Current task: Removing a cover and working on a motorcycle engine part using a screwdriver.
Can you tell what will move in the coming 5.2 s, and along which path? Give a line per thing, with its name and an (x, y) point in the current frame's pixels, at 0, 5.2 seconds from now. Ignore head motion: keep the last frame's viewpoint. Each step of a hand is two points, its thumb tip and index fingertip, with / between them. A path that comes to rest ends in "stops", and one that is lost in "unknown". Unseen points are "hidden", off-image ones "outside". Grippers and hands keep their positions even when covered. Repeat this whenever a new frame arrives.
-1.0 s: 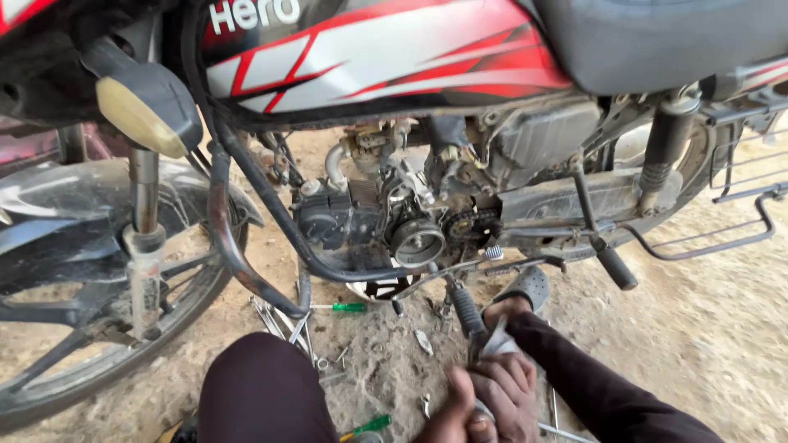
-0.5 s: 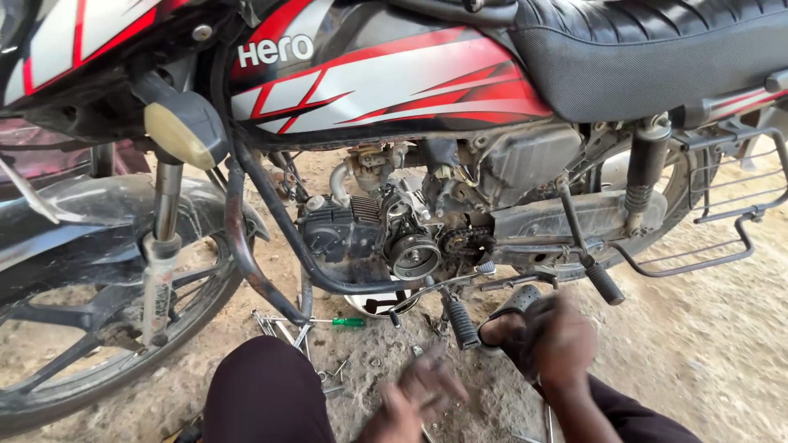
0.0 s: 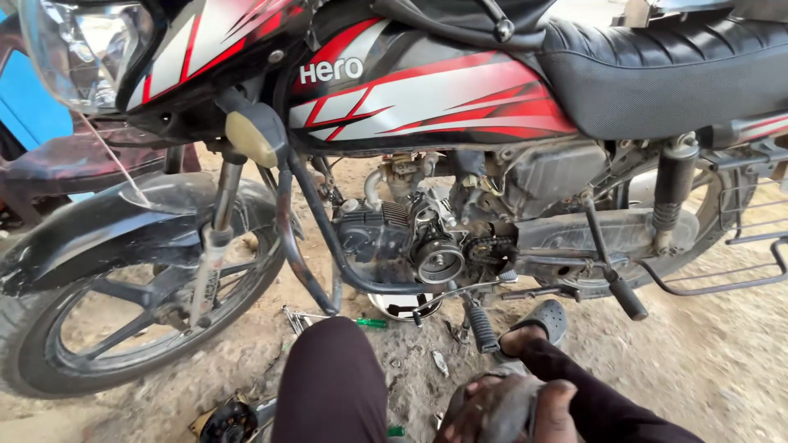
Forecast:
long screwdriver with green handle: (362, 322) (519, 344)
left hand: (461, 398)/(484, 365) (510, 335)/(509, 334)

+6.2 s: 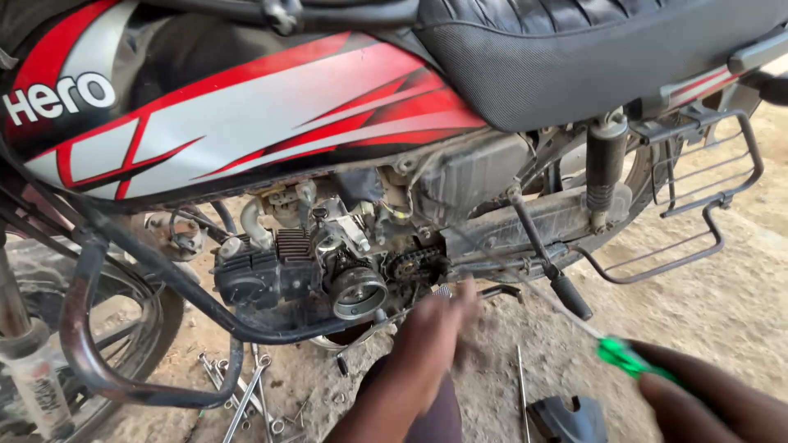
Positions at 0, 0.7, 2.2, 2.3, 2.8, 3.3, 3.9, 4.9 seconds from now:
long screwdriver with green handle: (591, 332) (531, 341) (506, 323) (510, 327) (526, 341) (528, 335) (512, 322) (519, 326)
left hand: (466, 286)/(468, 328) (454, 246)/(465, 249) (448, 237)/(452, 242) (451, 241)/(453, 243) (443, 240)/(450, 244) (452, 235)/(462, 239) (450, 234)/(456, 239) (448, 230)/(452, 238)
right hand: (699, 388)/(693, 366) (572, 387)/(578, 370) (536, 358)/(520, 339) (538, 356)/(523, 339) (581, 378)/(566, 387) (580, 388)/(573, 389) (568, 369)/(563, 354) (549, 397)/(562, 351)

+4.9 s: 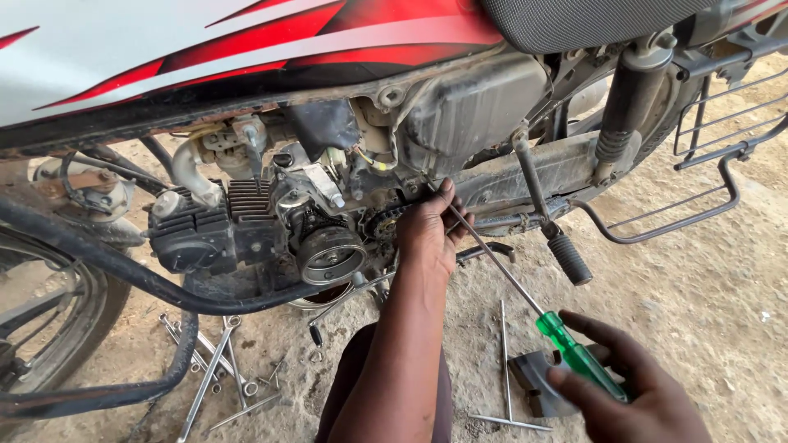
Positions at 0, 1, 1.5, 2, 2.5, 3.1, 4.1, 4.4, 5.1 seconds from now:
long screwdriver with green handle: (527, 298) (528, 291) (529, 293) (525, 294) (527, 295) (552, 307) (591, 271) (595, 272) (565, 261)
left hand: (447, 182)/(452, 192) (446, 181)/(456, 180) (441, 180)/(446, 183) (435, 179)/(440, 181) (429, 173)/(438, 174) (424, 177)/(435, 175) (489, 171)/(503, 182) (490, 167)/(501, 172) (512, 169)/(511, 184)
right hand: (561, 380)/(576, 327) (575, 359)/(579, 327) (560, 356)/(566, 330) (557, 361)/(563, 319) (555, 360)/(560, 319) (590, 373)/(583, 325) (626, 321)/(627, 300) (630, 317)/(627, 297) (601, 304)/(608, 292)

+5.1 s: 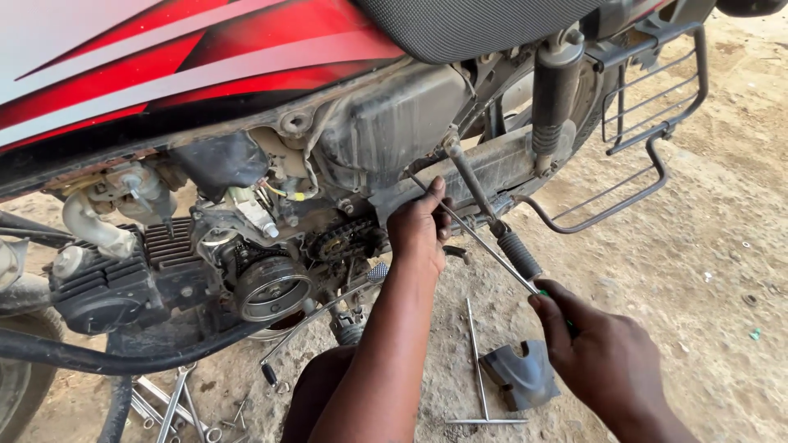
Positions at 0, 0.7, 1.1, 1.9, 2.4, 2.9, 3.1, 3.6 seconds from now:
long screwdriver with green handle: (505, 265) (517, 272) (523, 273) (524, 285) (525, 294) stops
right hand: (542, 305)/(550, 290) (534, 314)/(546, 294) (560, 329)/(576, 303) (583, 343)/(580, 334) (600, 331)/(591, 327) (599, 336)/(585, 346) (597, 341)/(600, 338) (597, 338)/(582, 346)

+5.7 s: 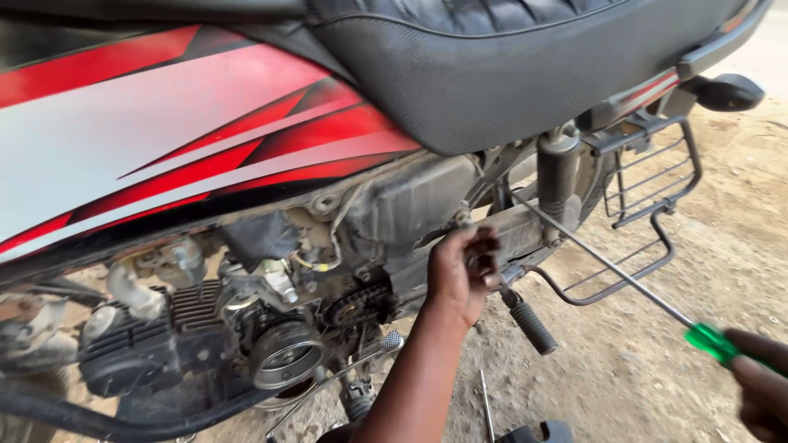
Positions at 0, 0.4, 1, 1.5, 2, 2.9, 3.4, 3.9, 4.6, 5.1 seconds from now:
long screwdriver with green handle: (659, 300) (634, 288) (616, 281) (597, 259) (643, 296) (607, 285) (611, 282) (640, 277) (634, 272) (589, 241)
left hand: (471, 228)/(490, 236) (513, 186)/(527, 197) (499, 180)/(517, 189) (496, 181)/(511, 191) (498, 182)/(515, 188) (489, 189)/(493, 193) (503, 182)/(520, 183) (495, 180)/(510, 181) (492, 179)/(508, 186) (499, 179)/(508, 183)
right hand: (741, 366)/(737, 351) (719, 350)/(717, 331) (682, 335)/(683, 311) (636, 311)/(653, 286) (712, 357)/(717, 338) (662, 350)/(676, 327) (659, 333)/(674, 319) (703, 329)/(705, 304) (704, 318)/(702, 305) (634, 266)/(642, 248)

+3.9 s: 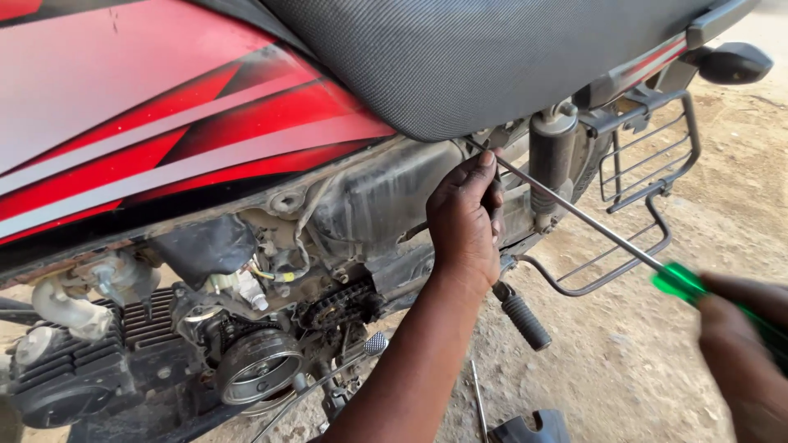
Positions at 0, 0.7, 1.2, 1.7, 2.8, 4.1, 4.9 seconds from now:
long screwdriver with green handle: (640, 255) (633, 250) (589, 218) (674, 263) (569, 230) (623, 259) (605, 215)
left hand: (485, 153)/(502, 154) (482, 152)/(499, 159) (490, 152)/(499, 156) (483, 164)/(486, 151) (497, 161)/(499, 170) (507, 173)/(513, 183) (546, 184)/(557, 205)
right hand: (708, 309)/(709, 282) (709, 297)/(705, 283) (639, 243)/(647, 224) (755, 322)/(749, 301) (614, 264)/(631, 244) (726, 305)/(689, 295) (654, 283)/(637, 224)

